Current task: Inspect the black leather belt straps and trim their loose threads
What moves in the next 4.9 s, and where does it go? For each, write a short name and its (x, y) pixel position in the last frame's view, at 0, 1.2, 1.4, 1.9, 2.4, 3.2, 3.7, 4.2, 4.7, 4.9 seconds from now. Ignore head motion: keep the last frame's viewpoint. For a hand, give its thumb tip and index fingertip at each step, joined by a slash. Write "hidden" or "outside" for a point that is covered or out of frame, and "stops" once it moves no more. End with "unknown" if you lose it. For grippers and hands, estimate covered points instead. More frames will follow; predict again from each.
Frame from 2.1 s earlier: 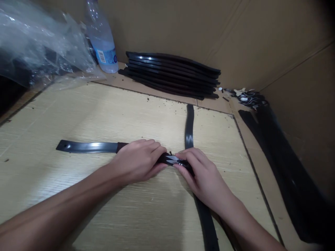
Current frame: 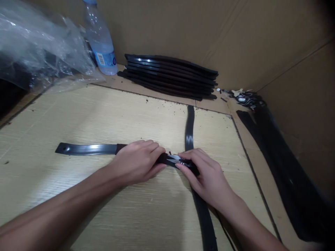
right hand: (181, 166)/(178, 159) (182, 166)/(178, 160) (182, 166)/(178, 160) (182, 165)/(178, 160) (177, 165)/(175, 160) (179, 165)/(175, 161) (174, 166)/(172, 160) (182, 168)/(177, 160) (192, 167)/(182, 161) (190, 167)/(180, 160)

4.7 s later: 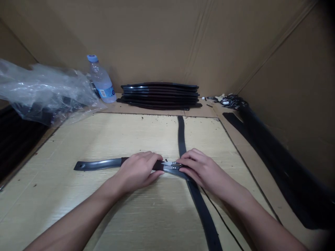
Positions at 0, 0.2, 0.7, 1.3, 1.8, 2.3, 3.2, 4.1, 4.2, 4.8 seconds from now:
small metal thread snips: (175, 166) (175, 165) (174, 167) (173, 167) (172, 166) (173, 167) (175, 158) (170, 161) stops
left hand: (163, 172)/(162, 162) (163, 172)/(162, 162) (163, 172)/(163, 161) (164, 173)/(163, 164) (162, 174)/(162, 163) (161, 174)/(161, 162) (163, 167)/(161, 156) stops
right hand: (183, 169)/(174, 164) (182, 169)/(173, 164) (180, 171)/(171, 165) (180, 173)/(171, 166) (179, 172)/(168, 164) (176, 171)/(168, 164) (178, 161)/(173, 155) (171, 164)/(167, 162) (171, 164)/(167, 161) (171, 163)/(167, 158)

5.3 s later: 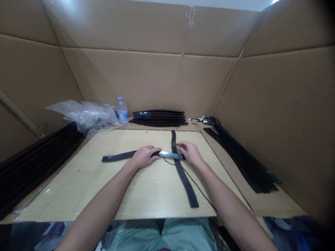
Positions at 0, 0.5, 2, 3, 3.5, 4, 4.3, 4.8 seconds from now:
black leather strap with sleeve: (143, 153) (145, 153) outside (26, 149) (14, 158) outside outside hidden
small metal thread snips: (180, 146) (184, 147) (185, 148) (188, 147) (186, 148) stops
left hand: (160, 157)/(161, 150) (160, 157)/(160, 152) (13, 135)/(9, 123) (35, 144)/(41, 138) (33, 141)/(32, 144) (85, 131)/(87, 128) (152, 161)/(153, 156) (165, 160)/(164, 161)
right hand: (179, 147)/(177, 145) (185, 148)/(185, 143) (184, 148)/(187, 146) (187, 148)/(188, 144) (186, 149)/(187, 146) (189, 151)/(188, 144) (184, 150)/(179, 146) (172, 154)/(169, 155)

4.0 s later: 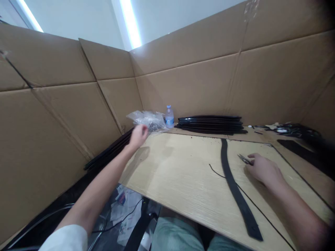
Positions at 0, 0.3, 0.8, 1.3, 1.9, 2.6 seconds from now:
plain black leather strap: (231, 181) (231, 181) (231, 181) (221, 176) (246, 154) (245, 171)
thin black cord: (254, 204) (254, 204) (261, 212) (242, 213) (238, 203) (238, 202)
left hand: (148, 131)/(149, 129) (199, 165)/(200, 161) (214, 169)/(213, 169) (203, 150)/(203, 154) (196, 144)/(197, 146) (202, 149)/(203, 148)
right hand: (249, 166)/(248, 157) (242, 162)/(234, 156) (224, 164)/(219, 165) (224, 164)/(221, 165) (237, 156)/(238, 151) (236, 169)/(233, 161)

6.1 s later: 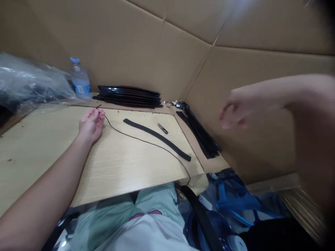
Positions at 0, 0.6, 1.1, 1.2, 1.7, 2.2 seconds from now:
plain black leather strap: (159, 136) (156, 134) (160, 125) (156, 124) (152, 124) (151, 127)
thin black cord: (153, 144) (126, 162) (123, 160) (122, 161) (129, 171) (130, 176)
left hand: (99, 112)/(98, 110) (82, 109)/(80, 110) (103, 112)/(101, 111) (109, 112)/(108, 112) (132, 127)/(136, 125) (132, 125)/(131, 127)
right hand: (238, 87)/(233, 119) (156, 136)/(155, 130) (152, 127)/(152, 129) (149, 126)/(149, 127) (141, 126)/(140, 122) (138, 129)/(143, 126)

